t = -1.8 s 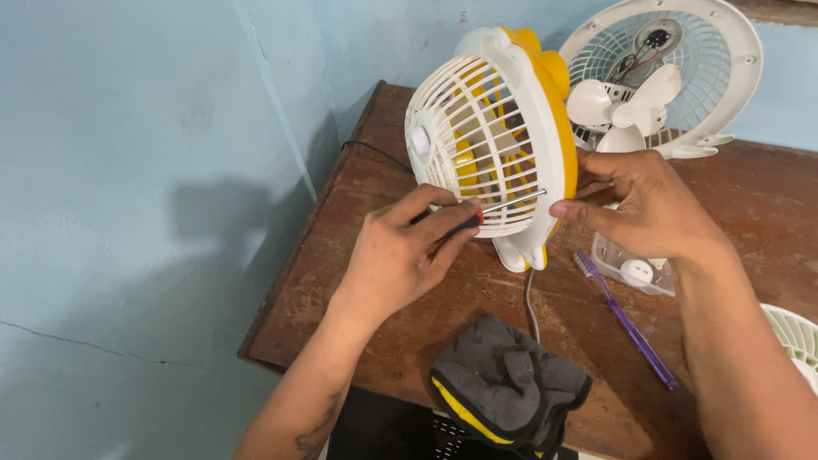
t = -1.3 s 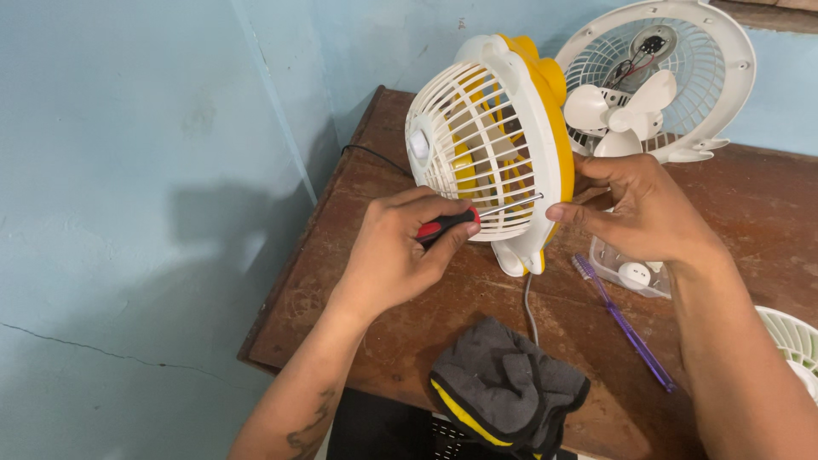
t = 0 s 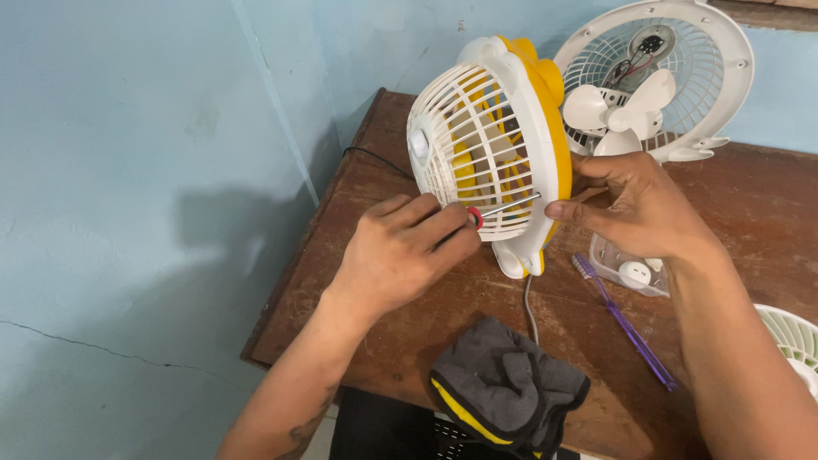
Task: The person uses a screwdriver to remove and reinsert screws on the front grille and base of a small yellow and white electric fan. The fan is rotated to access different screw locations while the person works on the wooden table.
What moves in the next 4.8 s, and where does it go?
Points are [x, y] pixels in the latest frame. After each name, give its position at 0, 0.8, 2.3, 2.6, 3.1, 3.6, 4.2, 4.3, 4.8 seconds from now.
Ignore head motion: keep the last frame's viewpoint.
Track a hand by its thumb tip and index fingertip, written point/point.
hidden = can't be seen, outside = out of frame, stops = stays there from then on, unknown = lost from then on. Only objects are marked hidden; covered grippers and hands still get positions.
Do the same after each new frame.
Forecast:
left hand: [463, 242]/[462, 236] [468, 236]/[461, 220] [470, 240]/[458, 211] [470, 225]/[467, 220] [487, 243]/[468, 230] [469, 244]/[470, 229] [479, 247]/[471, 230] [480, 242]/[469, 226] [453, 235]/[463, 221]
right hand: [553, 211]/[541, 183] [549, 215]/[539, 184] [555, 197]/[532, 162] [572, 194]/[541, 153] [587, 189]/[557, 149] [576, 197]/[549, 153] [538, 221]/[545, 163] [537, 221]/[545, 166] [534, 218]/[543, 170]

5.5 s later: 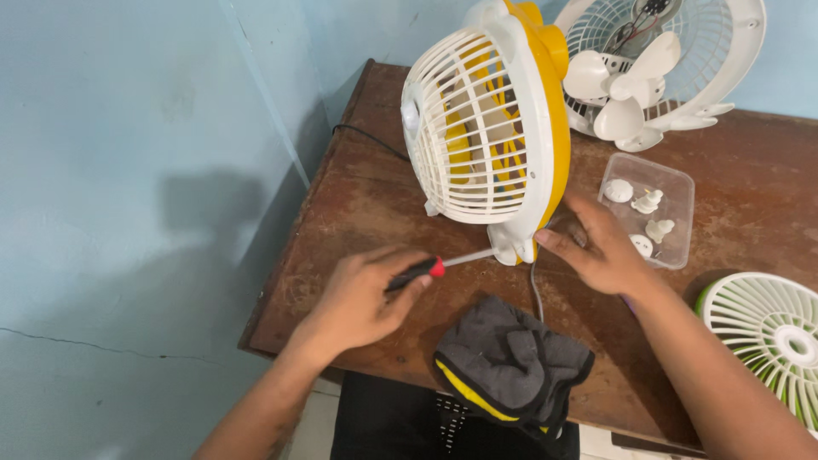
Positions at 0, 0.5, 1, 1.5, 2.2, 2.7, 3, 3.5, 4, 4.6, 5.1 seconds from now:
yellow and white electric fan: [493, 125] [493, 123] [497, 129] [495, 126] [489, 124] [469, 152] [497, 154] [485, 157] [497, 155] [496, 153] [504, 147]
red and black screwdriver: [436, 267] [454, 265] [462, 262] [459, 265] [450, 265] [370, 231] [377, 199] [434, 284] [546, 263] [565, 247] [536, 183]
left hand: [430, 278]/[434, 255] [448, 276]/[455, 261] [453, 276]/[458, 256] [459, 270]/[449, 281] [454, 276]/[444, 260] [422, 282]/[386, 228] [432, 240]/[403, 197] [443, 300]/[459, 270] [451, 206]/[391, 141] [440, 222]/[386, 159] [481, 140]/[439, 64]
right hand: [541, 233]/[540, 186] [534, 248]/[525, 201] [539, 244]/[527, 209] [534, 239]/[525, 206] [527, 241]/[520, 209] [452, 276]/[476, 231] [424, 255]/[456, 235] [453, 350]/[467, 278] [563, 301]/[570, 275] [583, 281]/[595, 247] [541, 222]/[560, 189]

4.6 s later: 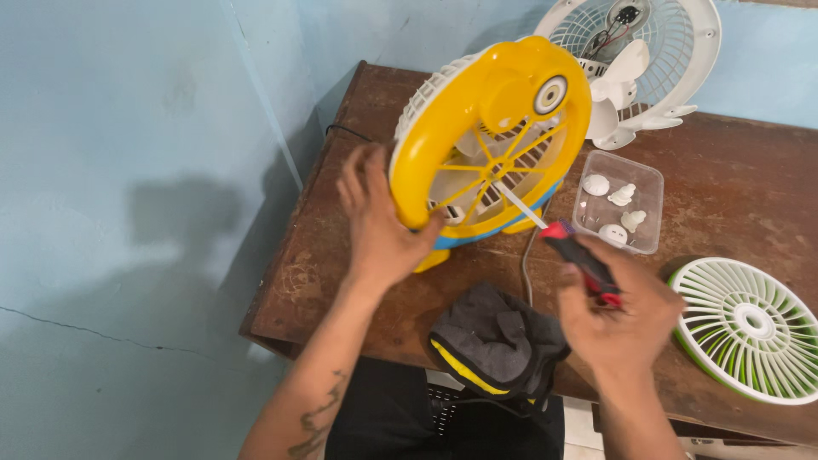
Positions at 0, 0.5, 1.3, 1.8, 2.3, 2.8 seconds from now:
yellow and white electric fan: [492, 143] [501, 136] [483, 129] [479, 143] [493, 155] [512, 153]
red and black screwdriver: [556, 233] [530, 171] [492, 125] [507, 141] [548, 134] hidden
left hand: [437, 210]/[387, 147] [479, 130]/[442, 55] [453, 115]/[430, 41] [448, 136]/[442, 52] [468, 146]/[453, 51] [518, 226]/[476, 84]
right hand: [572, 264]/[583, 232] [534, 208]/[553, 175] [495, 165]/[512, 129] [514, 171]/[530, 133] [553, 154]/[580, 123] [583, 135]/[568, 140]

